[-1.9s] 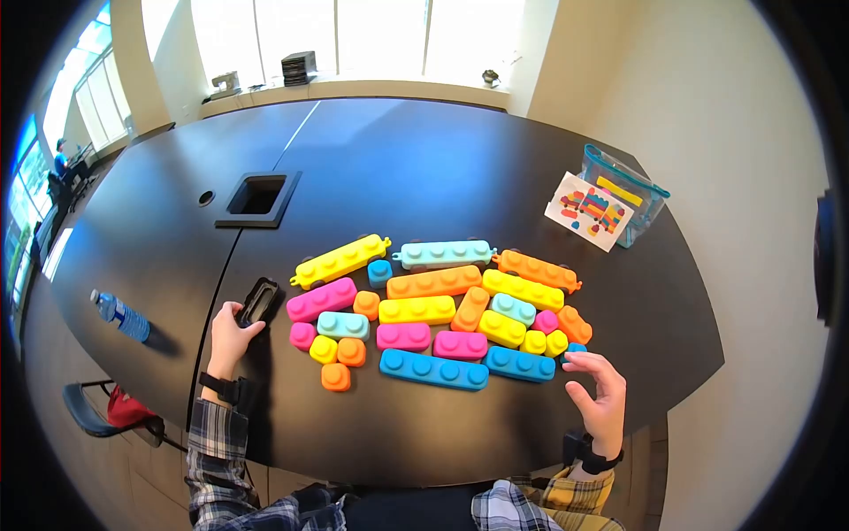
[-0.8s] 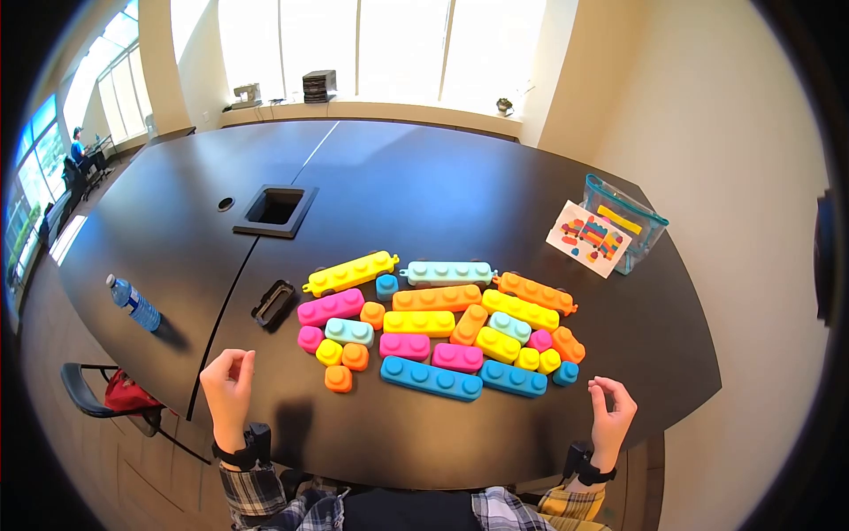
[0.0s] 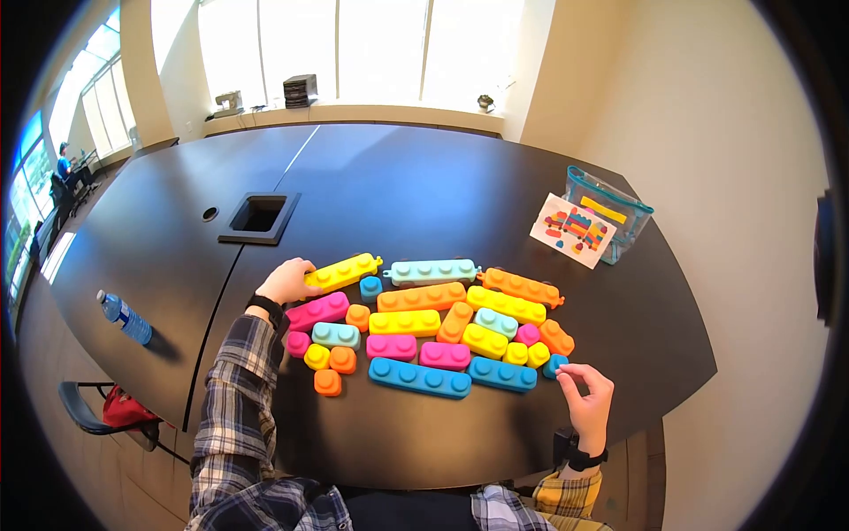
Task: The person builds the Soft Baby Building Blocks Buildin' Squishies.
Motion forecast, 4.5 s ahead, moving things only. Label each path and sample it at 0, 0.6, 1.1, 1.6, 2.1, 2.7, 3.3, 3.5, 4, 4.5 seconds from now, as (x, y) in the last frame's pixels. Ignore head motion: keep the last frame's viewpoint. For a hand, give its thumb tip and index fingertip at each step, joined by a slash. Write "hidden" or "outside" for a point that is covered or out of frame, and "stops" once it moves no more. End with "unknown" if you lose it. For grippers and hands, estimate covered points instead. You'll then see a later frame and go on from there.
yellow wheeled base block: (341, 273) (399, 362) (431, 411) (435, 398) (426, 401) stops
pink one-stud block: (299, 342) (299, 342) (299, 342) (299, 342) (299, 342) (299, 342) (298, 344) (299, 345) (360, 377) (390, 400)
left hand: (318, 290)/(312, 268) (362, 381)/(362, 344) (402, 425)/(405, 396) (412, 413)/(412, 382) (397, 416)/(400, 381) (396, 419)/(400, 384) (286, 344)/(292, 325) (293, 346)/(295, 329) (356, 387)/(354, 365) (393, 410)/(393, 384)
right hand: (559, 372)/(563, 364) (509, 393)/(514, 371) (467, 423)/(468, 396) (474, 404)/(476, 386) (472, 407)/(472, 388) stops

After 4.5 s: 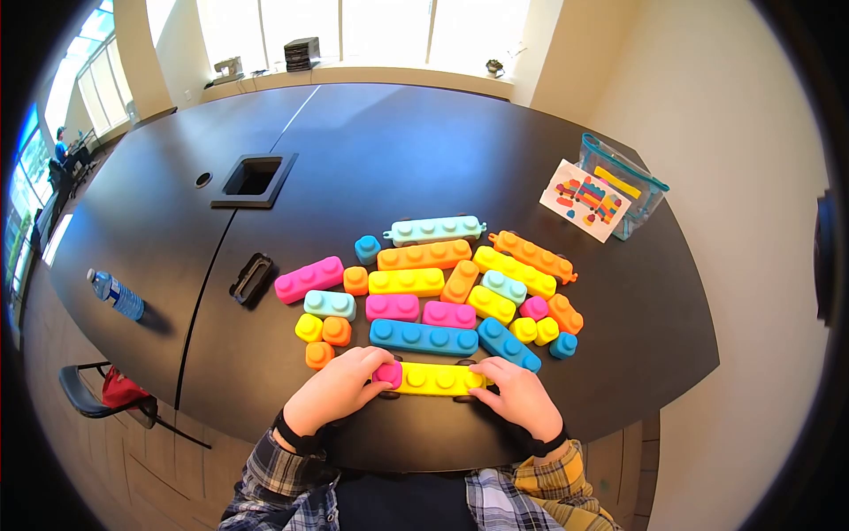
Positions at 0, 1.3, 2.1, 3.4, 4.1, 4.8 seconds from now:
pink three-stud block: (309, 279) (309, 279) (311, 278) (446, 373) stops
left hand: (390, 387)/(391, 359) (390, 388)/(396, 358) (293, 297)/(289, 269) (387, 394)/(388, 356) stops
right hand: (473, 389)/(474, 368) (468, 390)/(471, 369) (474, 386)/(482, 366) (469, 389)/(467, 357) (462, 393)/(453, 362) (473, 387)/(474, 361)

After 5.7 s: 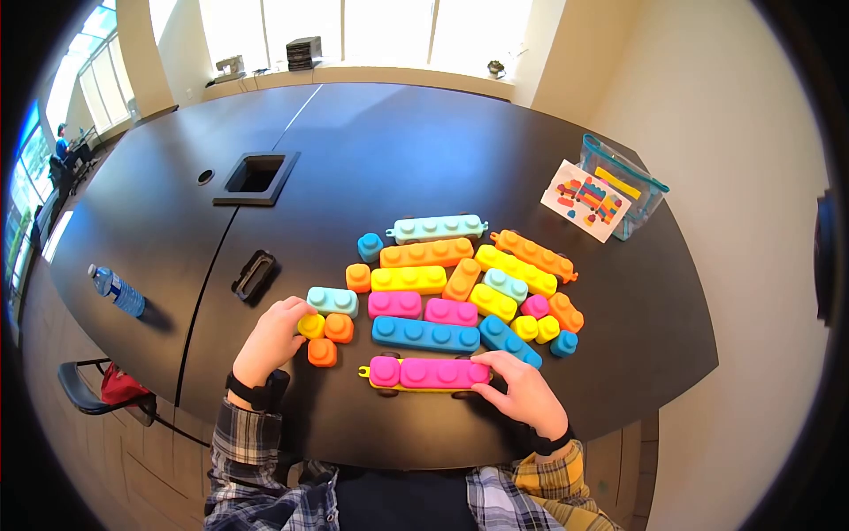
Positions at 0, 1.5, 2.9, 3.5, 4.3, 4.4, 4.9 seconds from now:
yellow one-stud block: (310, 325) (412, 369) stops
light blue two-stud block: (333, 300) (333, 300) (333, 300) (347, 295) (458, 370) stops
left hand: (304, 333)/(313, 313) (409, 388)/(415, 351) (343, 331)/(344, 301) (328, 310)/(330, 277) (405, 386)/(408, 349) stops
right hand: (474, 383)/(476, 358) (469, 386)/(471, 358) (464, 386)/(466, 359) (470, 373)/(480, 323) (463, 387)/(464, 355) (462, 386)/(464, 356) (455, 385)/(452, 353)

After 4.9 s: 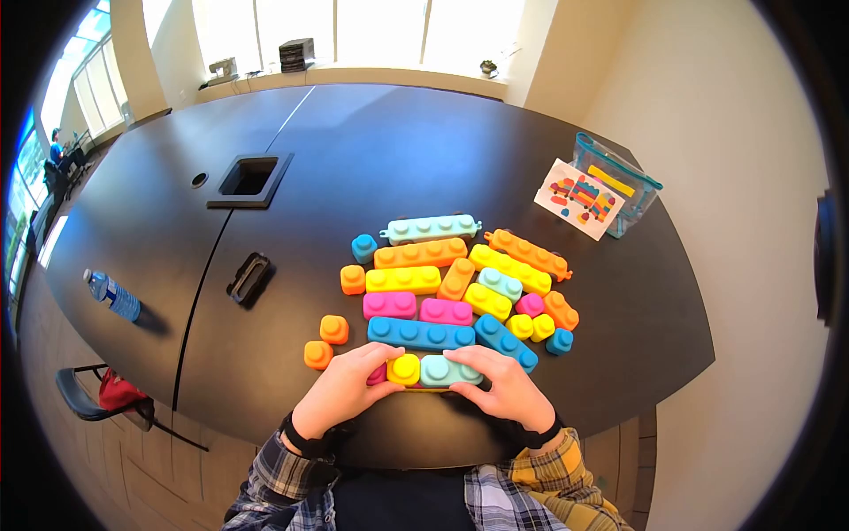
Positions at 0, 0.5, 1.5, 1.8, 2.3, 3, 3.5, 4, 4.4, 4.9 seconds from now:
pink one-stud block: (377, 374) (374, 372) (275, 272) stops
yellow one-stud block: (403, 369) (401, 370) (387, 375) stops
light blue two-stud block: (451, 370) (449, 371) (441, 370) (443, 371) (448, 371) (448, 372) (448, 383) (448, 383) (442, 386) (437, 388)
orange one-stud block: (317, 354) (317, 354) (309, 343) (406, 367) (424, 368) stops
orange one-stud block: (333, 329) (333, 329) (333, 329) (333, 329) (333, 329) (334, 330) (437, 330) (463, 360) (458, 367) (454, 367)
left hand: (402, 384)/(400, 352) (393, 381)/(394, 347) (310, 356)/(306, 324) (402, 381)/(408, 339) (421, 385)/(431, 345) (330, 341)/(336, 312) (430, 352)/(439, 299) (400, 384)/(409, 346) (397, 384)/(402, 352) (387, 385)/(404, 342)
right hand: (452, 384)/(447, 352) (463, 384)/(463, 347) (455, 382)/(455, 351) (455, 383)/(452, 352) (452, 383)/(452, 351) (453, 384)/(452, 352) (445, 362)/(450, 306) (464, 377)/(471, 329) (456, 388)/(454, 350) (447, 387)/(449, 340)

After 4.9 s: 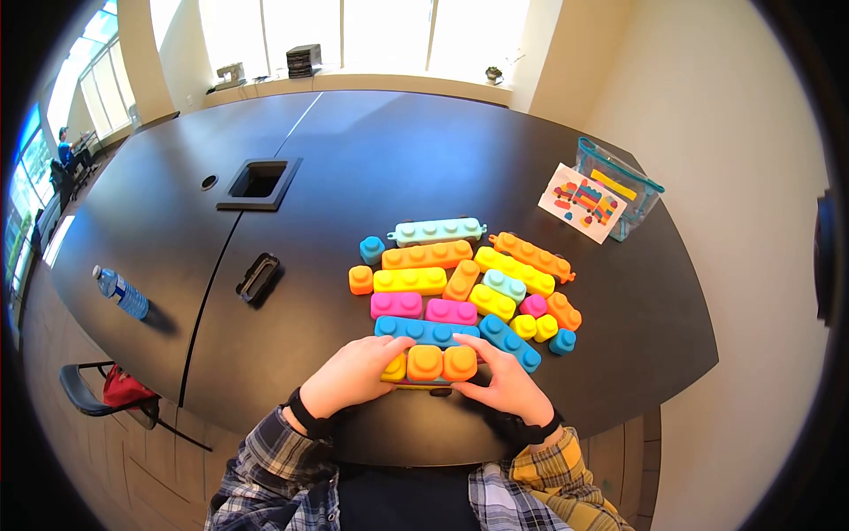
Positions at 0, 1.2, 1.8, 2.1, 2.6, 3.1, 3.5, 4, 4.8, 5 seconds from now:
yellow wheeled base block: (414, 386) (324, 268) stops
yellow one-stud block: (393, 368) (281, 263) (300, 260) (303, 257) stops
light blue two-stud block: (442, 382) (327, 243) (334, 250) (340, 248) stops
orange one-stud block: (424, 362) (297, 232) (318, 237) (323, 234) stops
orange one-stud block: (459, 364) (325, 213) (341, 224) (347, 222) stops
light blue wheeled base block: (436, 231) (436, 231) (436, 231) (436, 231) (431, 232) (437, 227) (442, 270) (427, 374) stops
left hand: (393, 382)/(410, 340) (300, 284)/(289, 254) (307, 284)/(297, 257) (313, 281)/(304, 252) (301, 279)/(288, 256) (351, 336)/(345, 322) (366, 341)/(356, 308) (392, 392)/(400, 355) stops
right hand: (452, 384)/(454, 337) (449, 369)/(450, 331) (463, 361)/(461, 333) (474, 290)/(476, 265) (455, 228)/(448, 218) (463, 231)/(454, 214) (475, 297)/(470, 255) (455, 390)/(447, 358) (473, 381)/(473, 362) (473, 380)/(474, 361)

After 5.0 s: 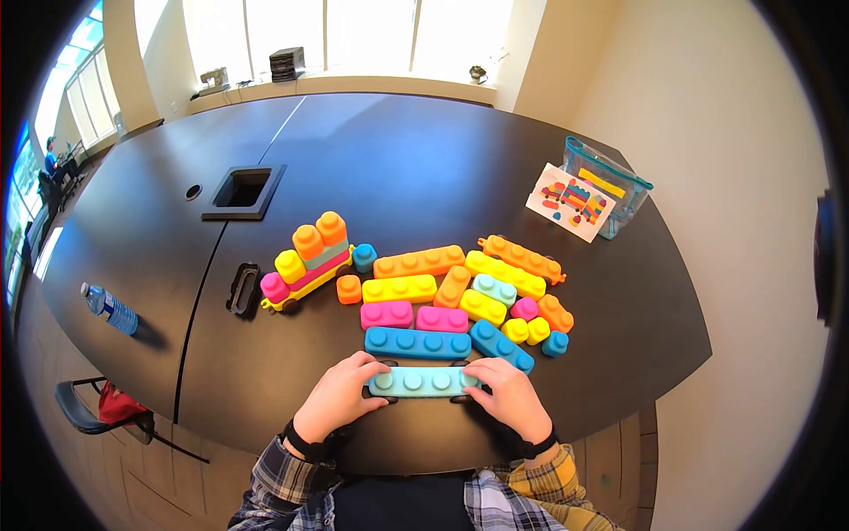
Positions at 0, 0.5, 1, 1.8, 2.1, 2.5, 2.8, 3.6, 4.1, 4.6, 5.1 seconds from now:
orange four-stud block: (419, 262) (419, 262) (420, 257) (430, 371) (426, 377) stops
right hand: (467, 387)/(466, 368) (458, 259)/(458, 242) (456, 249)/(457, 238) (481, 376)/(488, 355) (473, 383)/(480, 363) (471, 384)/(479, 364) (469, 385)/(477, 365) (469, 385)/(476, 365) (468, 386)/(476, 364) (467, 385)/(476, 364) (555, 350)/(566, 326)

